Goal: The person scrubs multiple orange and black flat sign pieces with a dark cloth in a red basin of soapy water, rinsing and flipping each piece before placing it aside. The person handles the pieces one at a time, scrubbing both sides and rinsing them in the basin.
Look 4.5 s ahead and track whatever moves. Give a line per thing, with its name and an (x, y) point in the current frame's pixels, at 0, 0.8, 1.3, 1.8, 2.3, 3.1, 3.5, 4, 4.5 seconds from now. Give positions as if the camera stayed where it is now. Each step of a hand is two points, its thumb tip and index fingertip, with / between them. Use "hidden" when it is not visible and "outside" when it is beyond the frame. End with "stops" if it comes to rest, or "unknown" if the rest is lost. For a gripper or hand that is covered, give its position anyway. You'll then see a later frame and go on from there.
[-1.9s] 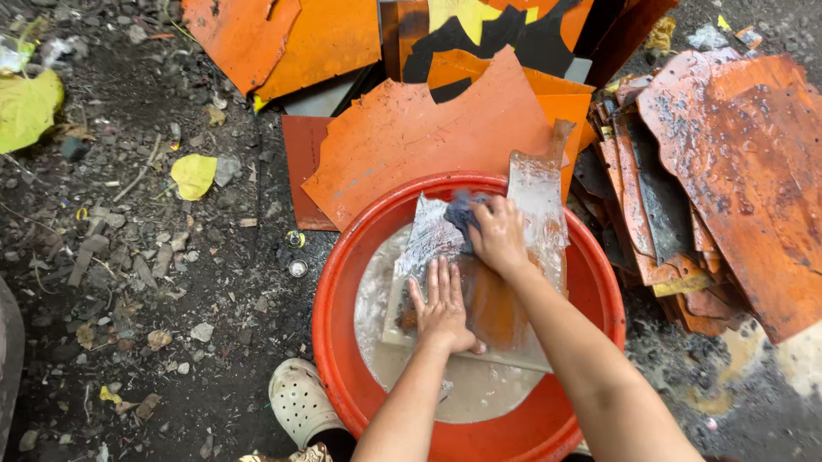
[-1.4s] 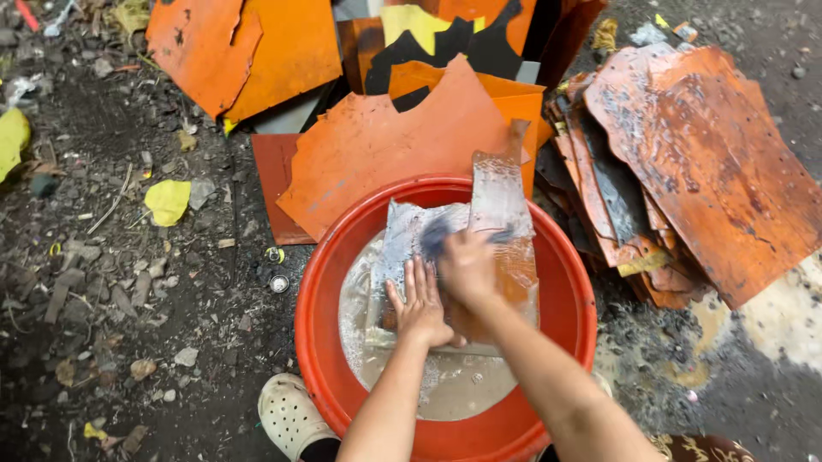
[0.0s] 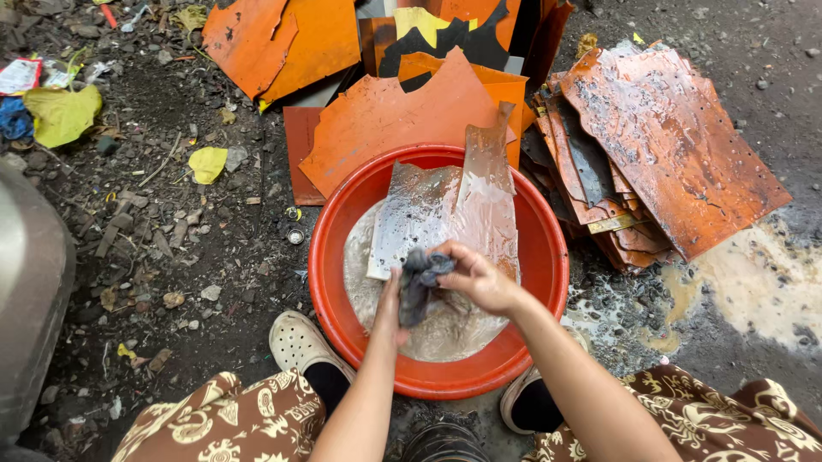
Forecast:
broken orange sheet with a narrow protruding arm: (452, 228) (472, 246) (461, 230) (455, 231) (451, 237) (449, 234) (451, 233) (452, 232) (448, 245)
dark blue-grey cloth: (419, 280) (468, 220) (427, 230) (434, 245) (435, 259) (401, 223) (422, 237) (449, 245) (376, 235)
left hand: (394, 274)/(412, 270) (471, 212)/(469, 188) (477, 255)/(467, 225) (461, 257)/(461, 233) (465, 260)/(462, 236) (415, 220)/(413, 202) (443, 247)/(442, 227) (483, 254)/(479, 235) (405, 237)/(395, 212)
right hand: (442, 284)/(434, 267) (506, 261)/(523, 242) (495, 254)/(510, 251) (499, 255)/(508, 255) (492, 263)/(502, 262) stops

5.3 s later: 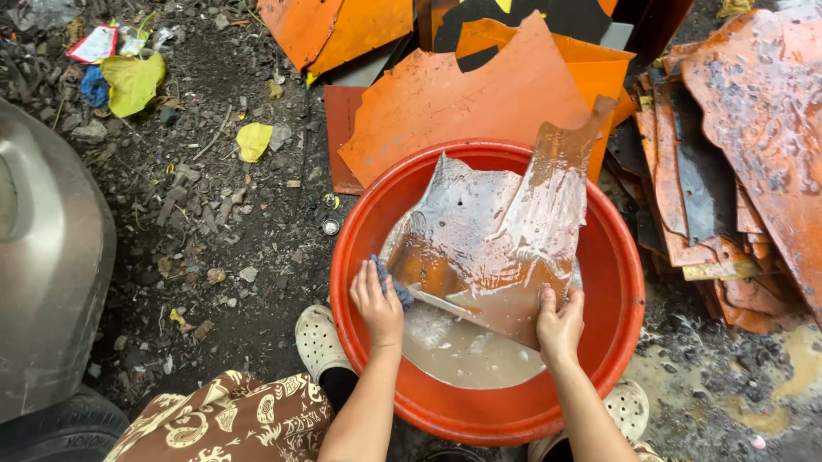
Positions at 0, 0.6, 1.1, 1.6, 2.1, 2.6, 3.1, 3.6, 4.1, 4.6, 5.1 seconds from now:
broken orange sheet with a narrow protruding arm: (493, 246) (497, 250) (498, 248) (492, 248) (482, 244) (479, 243) (483, 241) (485, 250) (486, 234) (479, 245) (479, 238)
dark blue-grey cloth: (389, 282) (434, 215) (439, 179) (532, 239) (490, 267) (506, 218) (536, 165) (584, 127) (500, 264) (492, 258) (505, 271)
left hand: (388, 276)/(373, 260) (461, 217)/(455, 194) (470, 181)/(465, 156) (544, 264)/(533, 214) (490, 299)/(462, 219) (495, 301)/(463, 221) (501, 297)/(466, 220) (502, 299)/(468, 221) (497, 296)/(469, 217) stops
right hand: (544, 290)/(558, 289) (547, 289)/(557, 283) (545, 288)/(557, 284) (540, 300)/(553, 294) (478, 278)/(486, 257) (509, 231)/(517, 200) (529, 178)/(537, 150) (589, 119)/(604, 108) (495, 287)/(498, 246) (489, 269)/(489, 238) (509, 286)/(507, 257)

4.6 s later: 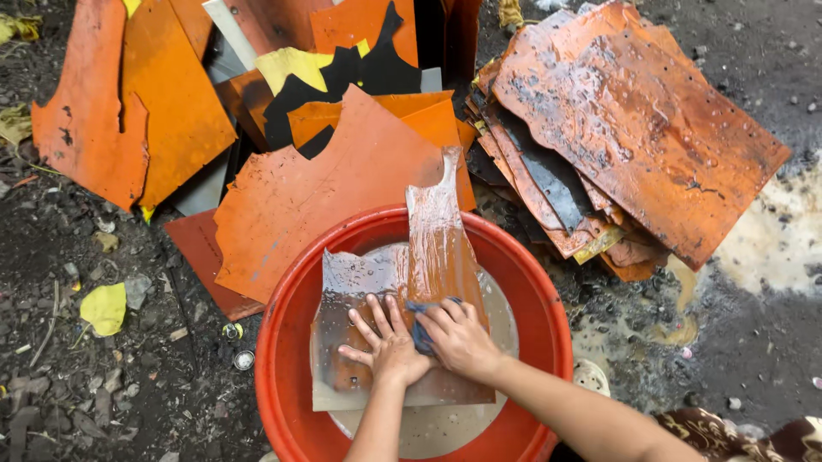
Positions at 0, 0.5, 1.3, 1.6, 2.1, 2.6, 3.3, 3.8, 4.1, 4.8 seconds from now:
broken orange sheet with a narrow protruding arm: (408, 316) (405, 308) (407, 305) (404, 298) (407, 296) (415, 307) (420, 319) (348, 311) (343, 323) (343, 311)
dark blue-grey cloth: (426, 326) (443, 329) (473, 404) (441, 419) (426, 378) (408, 331) (385, 286) (448, 272) (423, 308) (482, 246)
left hand: (447, 362)/(383, 294) (444, 358)/(382, 290) (398, 380)/(363, 343) (356, 384)/(308, 383) (397, 376)/(370, 365) (392, 377)/(367, 368) (379, 377)/(354, 372) (303, 339)/(261, 335) (433, 337)/(392, 292) (437, 327)/(392, 287)
right hand: (428, 337)/(415, 309) (453, 342)/(439, 316) (473, 398)/(464, 356) (441, 442)/(434, 402) (439, 401)/(406, 372) (422, 342)/(399, 318) (404, 299)/(386, 279) (457, 287)/(451, 267) (435, 327)/(417, 304) (499, 255)/(486, 230)

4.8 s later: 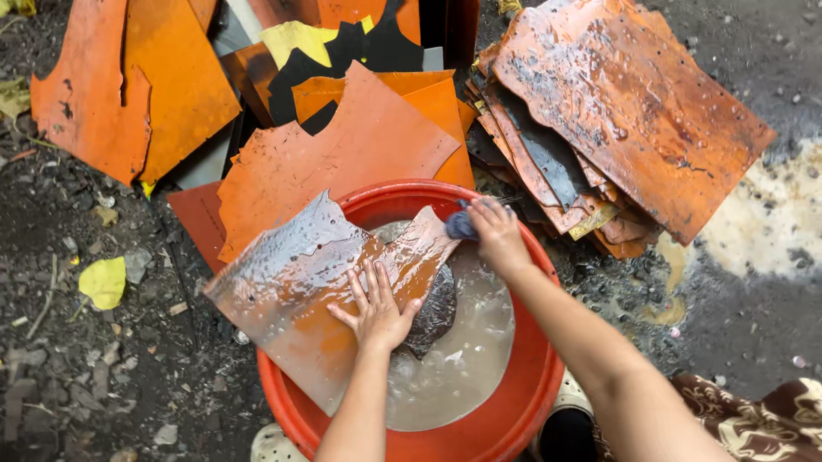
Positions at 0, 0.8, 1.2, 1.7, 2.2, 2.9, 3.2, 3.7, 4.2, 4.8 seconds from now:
broken orange sheet with a narrow protruding arm: (327, 285) (321, 290) (351, 260) (349, 248) (342, 234) (344, 241) (348, 246) (337, 241) stops
dark blue-grey cloth: (462, 225) (436, 305) (420, 356) (384, 254) (374, 229) (368, 248) (317, 205) (357, 240) (386, 319) (395, 197)
left hand: (418, 301)/(376, 263) (324, 374)/(310, 354) (374, 346)/(354, 346) (384, 344)/(368, 333) (380, 312)/(344, 311) (384, 313)/(338, 313) (386, 314)/(348, 311) (374, 313)/(341, 310) (352, 306)/(336, 305) (356, 308)/(309, 305)
right hand: (479, 233)/(467, 209) (453, 392)/(439, 375) (437, 370)/(415, 337) (390, 269)/(383, 246) (376, 245)/(380, 224) (379, 258)/(363, 242) (323, 234)/(307, 215) (376, 253)/(364, 244) (395, 332)/(377, 327) (397, 217)/(392, 190)

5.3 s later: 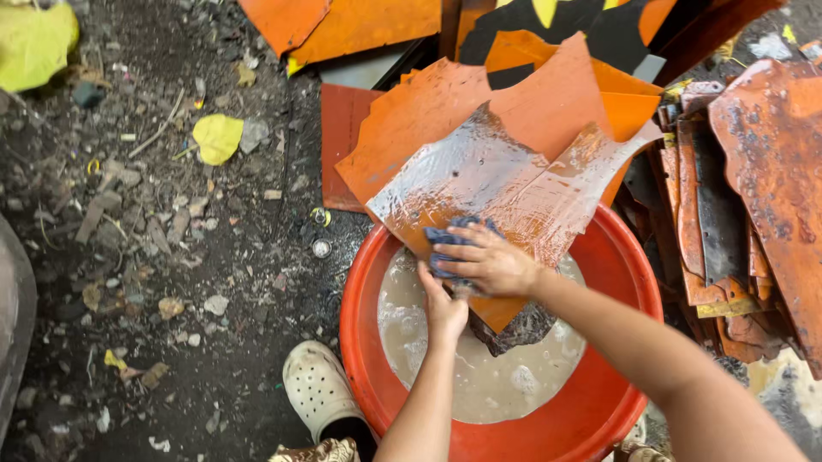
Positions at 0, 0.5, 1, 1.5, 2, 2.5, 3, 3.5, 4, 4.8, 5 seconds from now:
broken orange sheet with a narrow protruding arm: (485, 205) (481, 212) (484, 224) (589, 237) (633, 384) (551, 296) (555, 285) (552, 282) (552, 281) (555, 274) (551, 284)
dark blue-grey cloth: (455, 246) (508, 178) (533, 328) (599, 388) (702, 433) (568, 318) (508, 235) (527, 227) (494, 267) (472, 253) (464, 264)
left hand: (464, 283)/(422, 258) (466, 289)/(419, 265) (457, 290)/(428, 271) (516, 304)/(500, 278) (562, 406)/(580, 400) (500, 309)/(442, 263) (500, 307)/(438, 264) (501, 305)/(441, 269) (498, 302)/(444, 267) (506, 300)/(455, 266) (484, 284)/(460, 274)
right hand: (465, 279)/(434, 261) (511, 200)/(497, 184) (535, 362)/(525, 336) (626, 378)/(619, 360) (742, 434)/(729, 418) (567, 334)/(575, 312) (512, 253)/(522, 239) (527, 241)/(530, 222) (497, 300)/(484, 276) (469, 282)/(462, 269) (467, 288)/(454, 268)

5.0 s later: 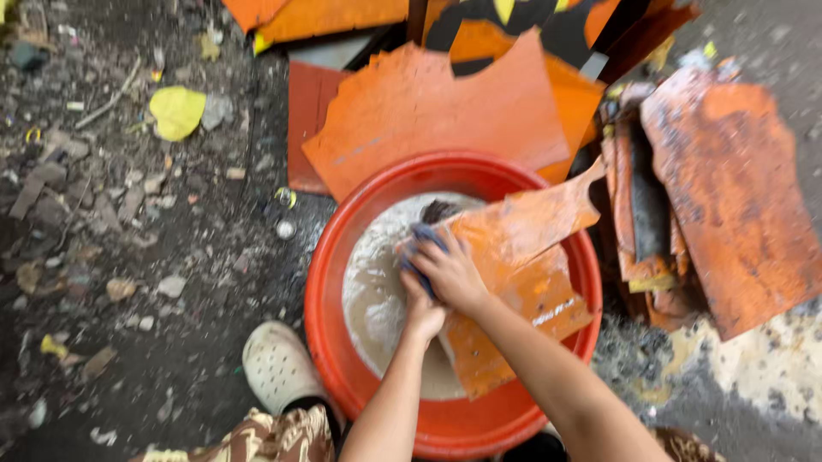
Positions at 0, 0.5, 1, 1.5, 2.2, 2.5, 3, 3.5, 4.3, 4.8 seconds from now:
broken orange sheet with a narrow protruding arm: (503, 276) (495, 274) (480, 280) (485, 282) (472, 277) (400, 251) (406, 259) (402, 253) (419, 245) (411, 248)
dark blue-grey cloth: (423, 252) (434, 243) (479, 278) (472, 330) (458, 389) (490, 374) (481, 307) (471, 234) (549, 183) (524, 307)
left hand: (441, 273)/(418, 263) (453, 305)/(395, 263) (448, 304)/(391, 265) (442, 291)/(391, 265) (397, 251)/(390, 251) (327, 204)/(319, 191) (418, 259)/(411, 215) (466, 309)/(452, 232) (475, 306)/(445, 223) (472, 306)/(446, 222)
right hand: (424, 275)/(413, 255) (441, 253)/(424, 234) (485, 294)/(478, 272) (465, 354)/(458, 330) (462, 423)/(442, 412) (492, 392)/(479, 372) (462, 391)/(455, 364) (463, 261)/(475, 229) (543, 206)/(547, 193) (533, 298)/(534, 286)

